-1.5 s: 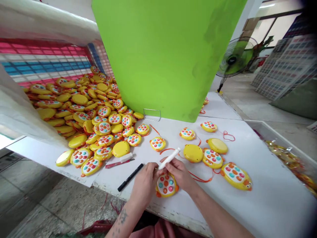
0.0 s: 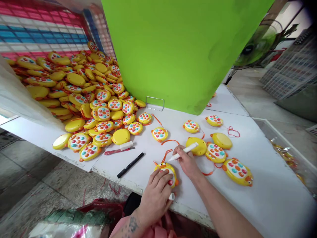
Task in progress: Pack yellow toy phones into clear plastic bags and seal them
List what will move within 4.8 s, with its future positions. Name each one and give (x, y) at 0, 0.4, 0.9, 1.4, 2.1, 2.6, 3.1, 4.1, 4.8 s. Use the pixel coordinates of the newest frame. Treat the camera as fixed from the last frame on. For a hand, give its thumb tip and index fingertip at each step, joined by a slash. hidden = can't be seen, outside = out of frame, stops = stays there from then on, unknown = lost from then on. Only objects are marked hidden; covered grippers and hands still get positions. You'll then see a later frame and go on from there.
white marker pen: (184, 151) (181, 153) (180, 153) (180, 153) (181, 153) (183, 154) (182, 157) (182, 153) (175, 157)
white marker cap: (171, 196) (172, 198) (172, 198) (173, 198) (173, 198) (161, 185) (162, 170) hidden hidden
black marker pen: (131, 165) (131, 165) (131, 165) (131, 165) (131, 165) (131, 165) (131, 165) (131, 165) (156, 164)
black marker cap: (121, 173) (121, 173) (121, 173) (121, 173) (121, 173) (121, 173) (121, 173) (121, 173) (148, 169)
left hand: (171, 193)/(174, 188) (171, 192)/(174, 188) (172, 192)/(174, 189) (173, 193)/(174, 190) (172, 192)/(173, 190) (164, 184)/(167, 182) (161, 172)/(163, 170) (170, 167)/(169, 162) (146, 173)/(148, 167)
right hand: (176, 148)/(176, 156) (173, 150)/(173, 157) (170, 151)/(172, 158) (170, 151)/(172, 158) (172, 150)/(171, 156) (174, 151)/(175, 158) (173, 156)/(173, 163) (174, 150)/(175, 159) (164, 168)/(163, 160)

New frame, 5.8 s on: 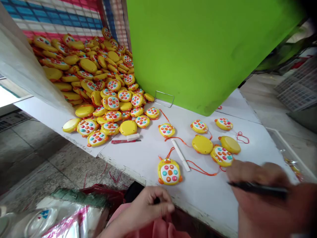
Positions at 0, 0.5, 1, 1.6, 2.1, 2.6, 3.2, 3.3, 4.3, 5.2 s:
black marker pen: (260, 189) (197, 170) (197, 172) (194, 172) stops
yellow toy phone: (169, 173) (173, 189) (173, 188) stops
left hand: (174, 207)/(174, 210) (174, 198)/(182, 193) (171, 198)/(179, 194) stops
right hand: (292, 186)/(244, 183) (190, 166)/(188, 169) (187, 168)/(186, 175) (183, 169)/(183, 174) stops

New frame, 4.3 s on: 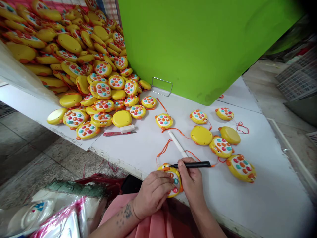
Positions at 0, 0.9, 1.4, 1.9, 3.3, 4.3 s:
black marker pen: (191, 165) (191, 165) (193, 165) (177, 182) (198, 198) (173, 189)
black marker cap: hidden hidden hidden hidden (160, 189) (154, 185)
yellow toy phone: (169, 180) (169, 180) (169, 180) (167, 180) (221, 137) (221, 137)
left hand: (167, 191)/(176, 188) (167, 191)/(176, 188) (168, 191)/(177, 188) (154, 177)/(160, 175) (165, 190)/(172, 174) (166, 189)/(166, 171)
right hand: (181, 161)/(180, 167) (180, 162)/(179, 167) (184, 161)/(181, 165) (165, 184)/(170, 164) (186, 186)/(181, 193) (170, 189)/(169, 190)

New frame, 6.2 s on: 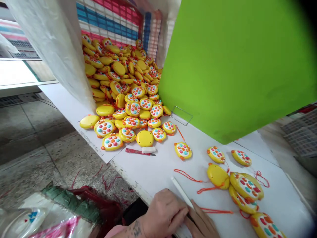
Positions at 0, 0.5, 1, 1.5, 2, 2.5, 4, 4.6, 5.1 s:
white marker pen: (182, 193) (144, 153) (146, 151) stops
yellow toy phone: (183, 151) (183, 151) (181, 150) (178, 193) (176, 183) (174, 185) (236, 164) stops
yellow toy phone: (159, 134) (159, 134) (159, 134) (159, 134) (159, 134) (159, 134) (161, 134) (191, 173) (187, 177)
left hand: (185, 211)/(187, 213) (172, 195)/(177, 190) (174, 192)/(178, 189) (182, 186)/(183, 176) (183, 190)/(178, 169) (189, 207)/(177, 170) (169, 143)/(169, 133) (197, 183)/(187, 159) (198, 183)/(185, 157)
right hand: (188, 225)/(178, 213) (148, 169)/(143, 168) (175, 150)/(175, 143) (173, 200)/(174, 174) (191, 183)/(183, 172) (188, 186)/(184, 171) (196, 179)/(189, 172) (208, 176)/(200, 169) (202, 178)/(196, 166)

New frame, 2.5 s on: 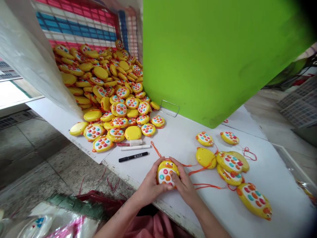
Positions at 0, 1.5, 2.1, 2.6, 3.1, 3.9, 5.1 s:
yellow toy phone: (167, 173) (225, 145) stops
yellow toy phone: (148, 130) (150, 128) (178, 159) (175, 163) (176, 166) (174, 163) (207, 137)
left hand: (173, 187)/(164, 158) (157, 136)/(157, 127) (181, 167)/(172, 147) (180, 166)/(171, 146) (178, 164)/(175, 149) (183, 174)/(175, 149) (166, 126)/(163, 119)
right hand: (173, 171)/(170, 158) (180, 163)/(175, 159) (190, 159)/(184, 154) (185, 161)/(182, 152) (186, 160)/(180, 154) (186, 161)/(180, 154) (175, 165)/(170, 163)

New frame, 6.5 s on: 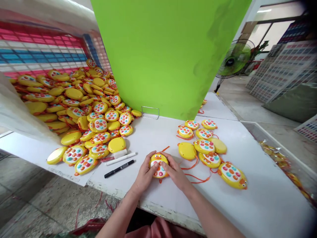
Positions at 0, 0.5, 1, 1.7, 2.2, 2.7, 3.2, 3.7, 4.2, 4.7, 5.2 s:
yellow toy phone: (159, 165) (160, 165) (161, 167) (159, 168) (179, 147) (172, 151) (191, 136) stops
yellow toy phone: (126, 130) (126, 130) (126, 130) (126, 130) (126, 130) (126, 130) (126, 130) (131, 132) (162, 156) (156, 166) (157, 165)
left hand: (157, 163)/(156, 153) (165, 174)/(157, 152) (159, 164)/(158, 153) (151, 159)/(155, 153) (154, 159)/(156, 156) (153, 159)/(158, 157) (151, 150)/(151, 146) (141, 135)/(138, 131) (158, 161)/(152, 152) (155, 164)/(153, 155) (164, 175)/(153, 152)
right hand: (163, 162)/(159, 153) (162, 163)/(160, 152) (166, 159)/(160, 154) (160, 166)/(159, 153) (184, 148)/(181, 146) (178, 150)/(177, 149) (166, 157)/(162, 154) (165, 158)/(162, 152) (167, 156)/(165, 147) (162, 163)/(157, 155) (161, 164)/(158, 155)

